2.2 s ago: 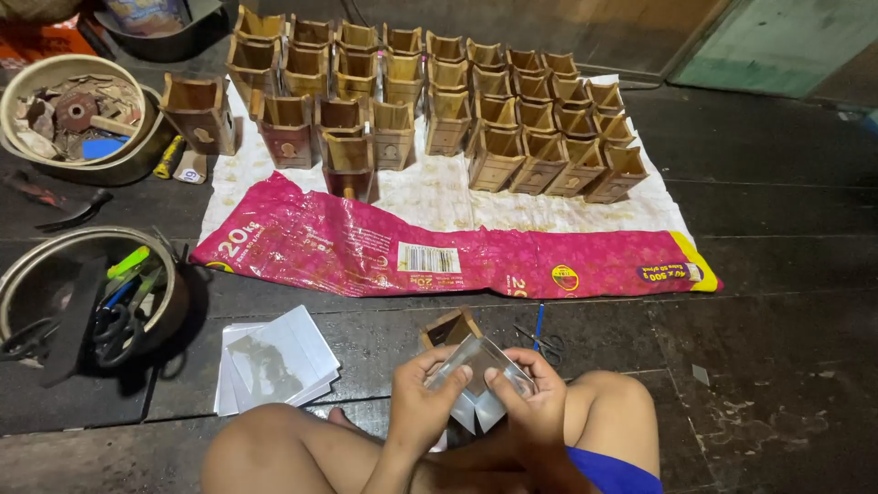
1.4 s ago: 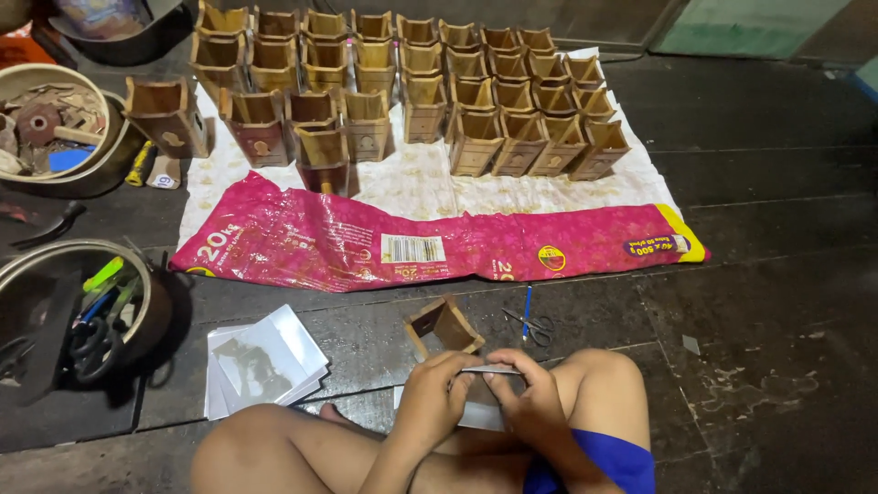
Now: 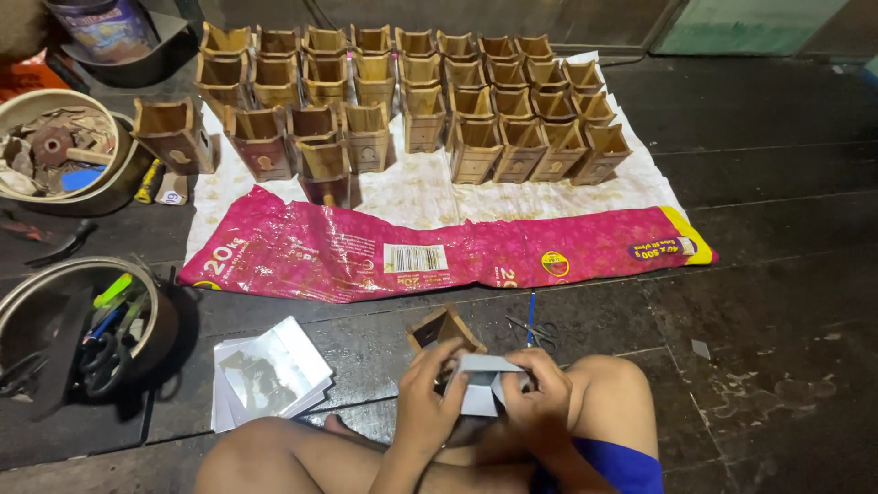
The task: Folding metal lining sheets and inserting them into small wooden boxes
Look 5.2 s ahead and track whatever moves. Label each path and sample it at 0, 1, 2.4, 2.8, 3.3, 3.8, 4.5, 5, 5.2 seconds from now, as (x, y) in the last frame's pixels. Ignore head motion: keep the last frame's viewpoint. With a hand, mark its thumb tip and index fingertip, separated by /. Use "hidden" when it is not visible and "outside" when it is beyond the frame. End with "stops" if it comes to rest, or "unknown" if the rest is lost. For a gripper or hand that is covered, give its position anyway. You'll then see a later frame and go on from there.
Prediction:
folded silver metal lining sheet: (481, 380) (458, 386) (445, 392) (435, 380) (431, 384) (463, 382) (458, 389) (450, 380) (450, 379)
left hand: (463, 372)/(462, 342) (439, 375)/(457, 351) (413, 381)/(439, 362) (398, 384)/(426, 350) (416, 375)/(426, 357) (442, 375)/(444, 359) (451, 385)/(455, 371) (427, 379)/(447, 370) (424, 377)/(442, 369)
right hand: (515, 371)/(506, 367) (468, 399)/(469, 388) (454, 393)/(453, 394) (442, 393)/(448, 390) (444, 395)/(444, 402) (501, 381)/(495, 364) (484, 394)/(475, 376) (461, 382)/(462, 370) (455, 378)/(454, 367)

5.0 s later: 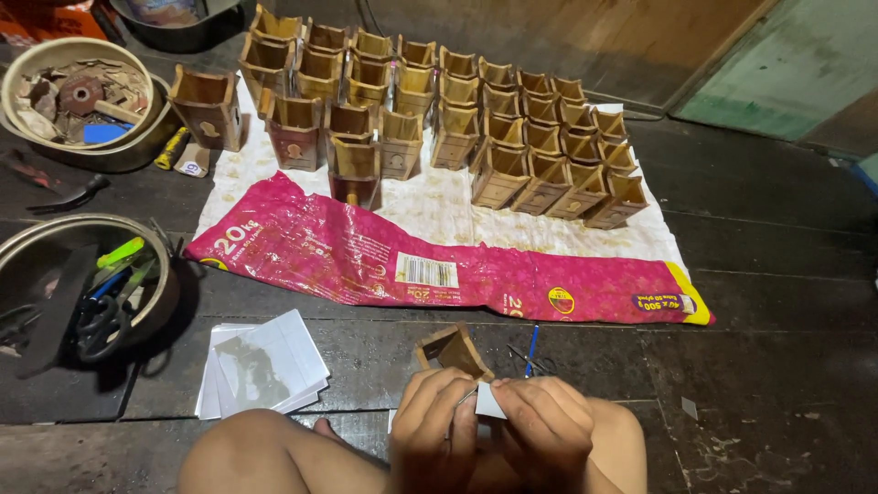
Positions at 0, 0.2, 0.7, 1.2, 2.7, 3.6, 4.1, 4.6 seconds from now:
folded silver metal lining sheet: (483, 402) (482, 401) (473, 400) (479, 405) (474, 413) (472, 419) (466, 420) (467, 406)
left hand: (463, 398)/(478, 391) (460, 395)/(472, 389) (455, 395)/(466, 396) (462, 397)/(473, 392) (453, 397)/(470, 386) (459, 397)/(468, 402) (479, 413)/(465, 405) (454, 386)/(463, 393)
right hand: (494, 405)/(493, 393) (490, 400)/(486, 389) (484, 401)/(480, 391) (502, 395)/(491, 387) (498, 413)/(484, 395) (488, 424)/(480, 414) (478, 416)/(484, 423) (481, 410)/(480, 416)

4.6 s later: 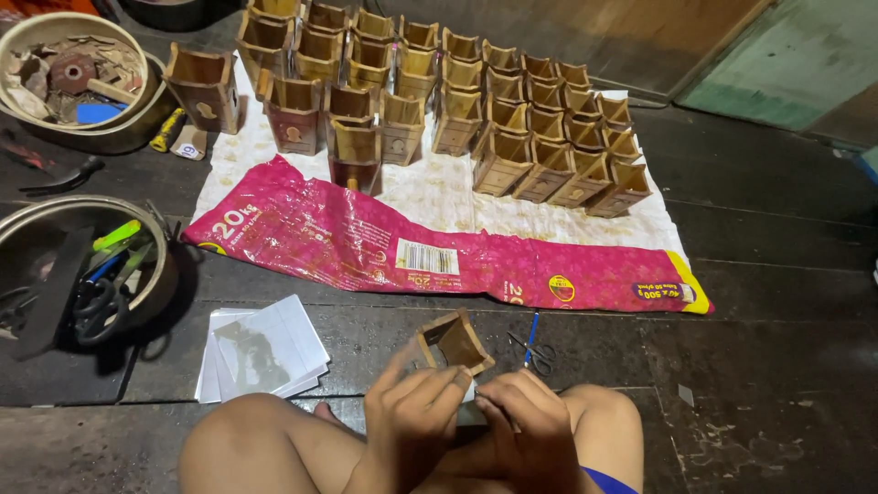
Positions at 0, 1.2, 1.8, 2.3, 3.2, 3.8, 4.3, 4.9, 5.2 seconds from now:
folded silver metal lining sheet: (469, 392) (468, 387) (479, 393) (482, 392) (480, 382) (479, 377) stops
left hand: (457, 373)/(465, 380) (442, 377)/(464, 372) (449, 379)/(467, 378) (461, 383)/(475, 381) (454, 374)/(446, 365) (462, 373)/(467, 363) (460, 368)/(468, 370) (453, 371)/(458, 361) (455, 372)/(460, 364)
right hand: (483, 397)/(482, 403) (474, 399)/(474, 411) (493, 409)/(493, 393) (492, 389)/(490, 385) (517, 389)/(508, 358) (511, 368)/(492, 366) (500, 365)/(485, 363) stops

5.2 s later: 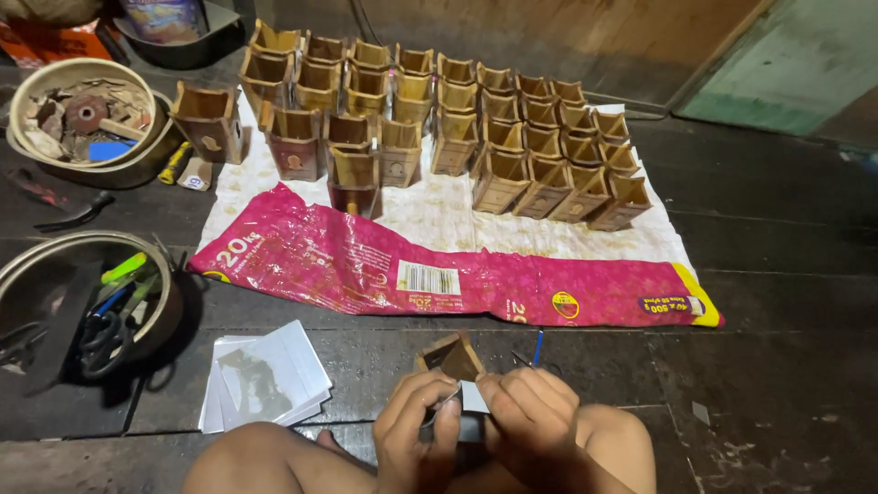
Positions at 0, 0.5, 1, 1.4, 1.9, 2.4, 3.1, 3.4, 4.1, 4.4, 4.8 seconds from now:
folded silver metal lining sheet: (468, 402) (470, 400) (469, 402) (468, 408) (478, 422) (480, 425) (476, 424) (473, 419) (475, 422) (470, 416) (496, 426)
left hand: (449, 402)/(456, 392) (451, 398)/(460, 394) (452, 402)/(459, 401) (453, 427)/(453, 370) (473, 437)/(467, 415) (464, 419)/(468, 419) (459, 414)/(470, 415) (452, 422)/(467, 409) (474, 432)/(468, 413) (448, 415)/(462, 404) (472, 414)/(456, 412)
right hand: (493, 387)/(480, 388) (495, 392)/(483, 385) (488, 391)/(481, 384) (511, 395)/(490, 387) (486, 427)/(482, 423) (485, 436)/(485, 420) (489, 429)/(491, 430) (485, 427)/(490, 427) (480, 439)/(485, 446) (491, 431)/(480, 433) (512, 433)/(504, 398)

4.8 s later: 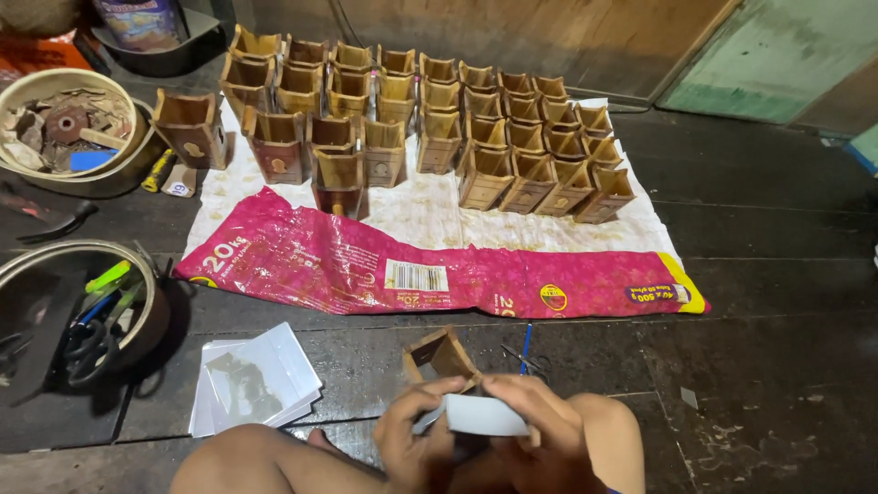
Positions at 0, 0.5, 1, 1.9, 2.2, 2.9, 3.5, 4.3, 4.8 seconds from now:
folded silver metal lining sheet: (479, 416) (484, 399) (484, 410) (466, 403) (458, 400) stops
left hand: (456, 406)/(440, 405) (462, 409)/(460, 403) (471, 413)/(474, 399) (446, 399)/(457, 389) (440, 394)/(452, 387) stops
right hand: (494, 421)/(485, 388) (504, 387)/(497, 383) (523, 411)/(499, 389) (483, 401)/(477, 384) (481, 401)/(465, 378) (471, 389)/(461, 378) stops

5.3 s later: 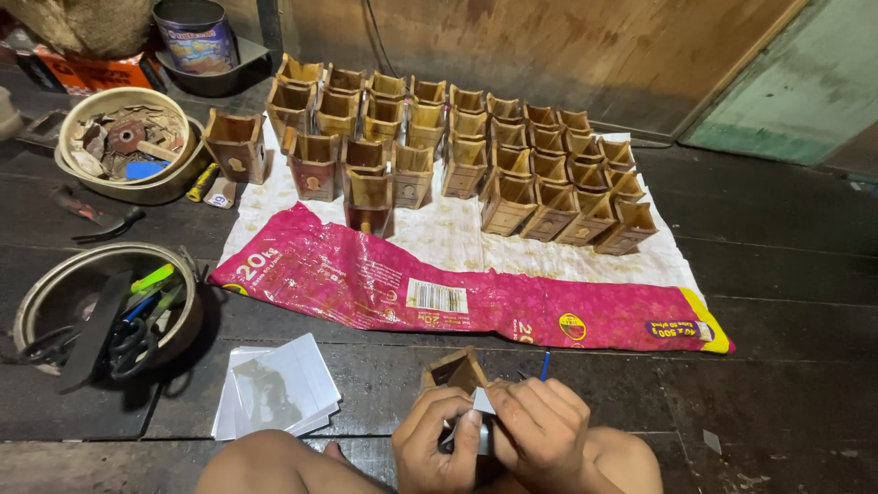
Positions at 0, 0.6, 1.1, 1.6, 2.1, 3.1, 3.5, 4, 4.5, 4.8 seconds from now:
folded silver metal lining sheet: (480, 412) (481, 415) (480, 423) (479, 428) (478, 433) (484, 429) (482, 424) (481, 427) (475, 422) (475, 416)
left hand: (470, 412)/(474, 409) (461, 404)/(469, 405) (452, 421)/(472, 395) (465, 419)/(469, 417) (465, 417)/(469, 422) (467, 415)/(477, 413) (458, 418)/(473, 410) (459, 415)/(474, 413) (451, 411)/(468, 408) (437, 398)/(438, 397)
right hand: (493, 403)/(487, 392) (501, 401)/(490, 392) (498, 438)/(490, 420) (485, 424)/(485, 425) (483, 433)/(482, 441) (490, 438)/(495, 438) (493, 433)/(494, 428) (485, 444)/(491, 444) (485, 443)/(486, 441) (512, 446)/(516, 398)

